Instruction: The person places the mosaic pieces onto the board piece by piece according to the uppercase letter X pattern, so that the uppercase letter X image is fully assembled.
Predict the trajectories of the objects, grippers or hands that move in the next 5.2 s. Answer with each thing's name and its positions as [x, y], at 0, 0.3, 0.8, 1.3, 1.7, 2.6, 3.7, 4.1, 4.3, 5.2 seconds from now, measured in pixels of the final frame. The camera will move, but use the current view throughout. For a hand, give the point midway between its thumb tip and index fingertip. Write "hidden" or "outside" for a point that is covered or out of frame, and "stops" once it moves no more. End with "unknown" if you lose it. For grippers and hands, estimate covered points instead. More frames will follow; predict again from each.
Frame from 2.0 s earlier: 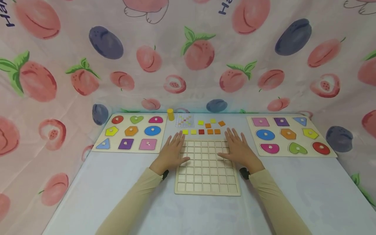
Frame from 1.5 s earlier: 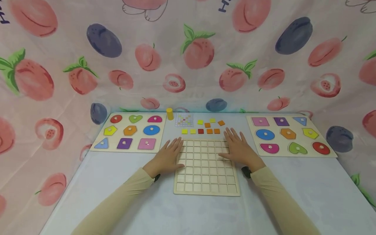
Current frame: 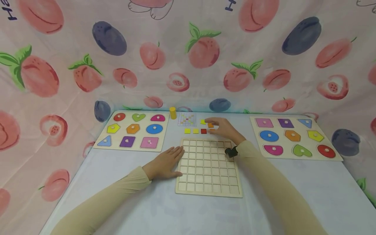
yellow square mosaic tile: [196, 131] [196, 131] [196, 131] [196, 131] [194, 131] [194, 133] [195, 133] [196, 138] [195, 141] [192, 148]
right hand: [207, 126] [201, 125] [197, 126] [196, 129] [194, 130] [195, 132] [197, 134] [198, 139] [197, 143] [195, 149]

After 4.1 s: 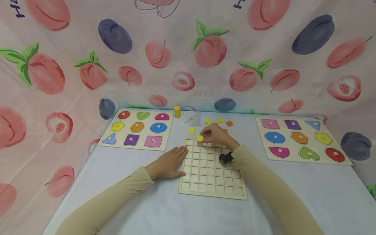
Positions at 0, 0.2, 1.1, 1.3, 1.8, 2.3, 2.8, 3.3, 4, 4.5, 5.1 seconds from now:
yellow square mosaic tile: [200, 138] [199, 141] [196, 148] stops
right hand: [202, 139] [201, 143] [199, 149] [199, 149] [198, 149] [200, 147] [200, 133] [195, 125] [193, 127] [192, 129] [192, 131]

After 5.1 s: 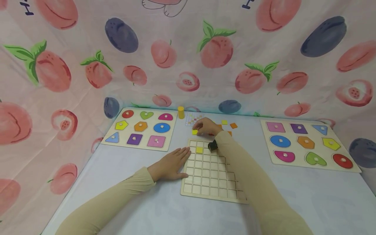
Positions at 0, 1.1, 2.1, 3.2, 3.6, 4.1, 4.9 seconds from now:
yellow square mosaic tile: [195, 132] [194, 133] [195, 133] [201, 132] [204, 137] [207, 145] [207, 154]
right hand: [196, 132] [197, 133] [196, 134] [203, 133] [205, 139] [208, 147] [209, 156]

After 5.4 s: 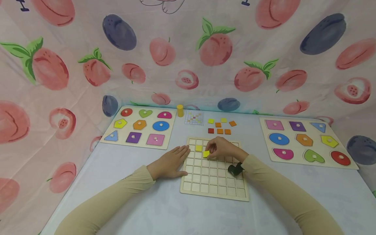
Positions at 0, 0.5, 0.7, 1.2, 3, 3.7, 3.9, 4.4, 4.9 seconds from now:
right hand: [208, 156] [209, 156] [209, 155] [209, 155] [214, 129] [213, 129] [212, 129] [209, 131] [207, 133]

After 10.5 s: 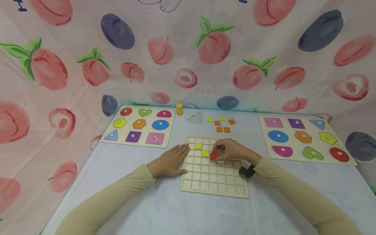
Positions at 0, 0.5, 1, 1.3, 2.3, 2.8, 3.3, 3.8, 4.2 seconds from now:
right hand: [215, 157] [215, 160] [215, 161] [215, 161] [216, 160] [221, 151] [231, 136] [233, 127] [230, 127]

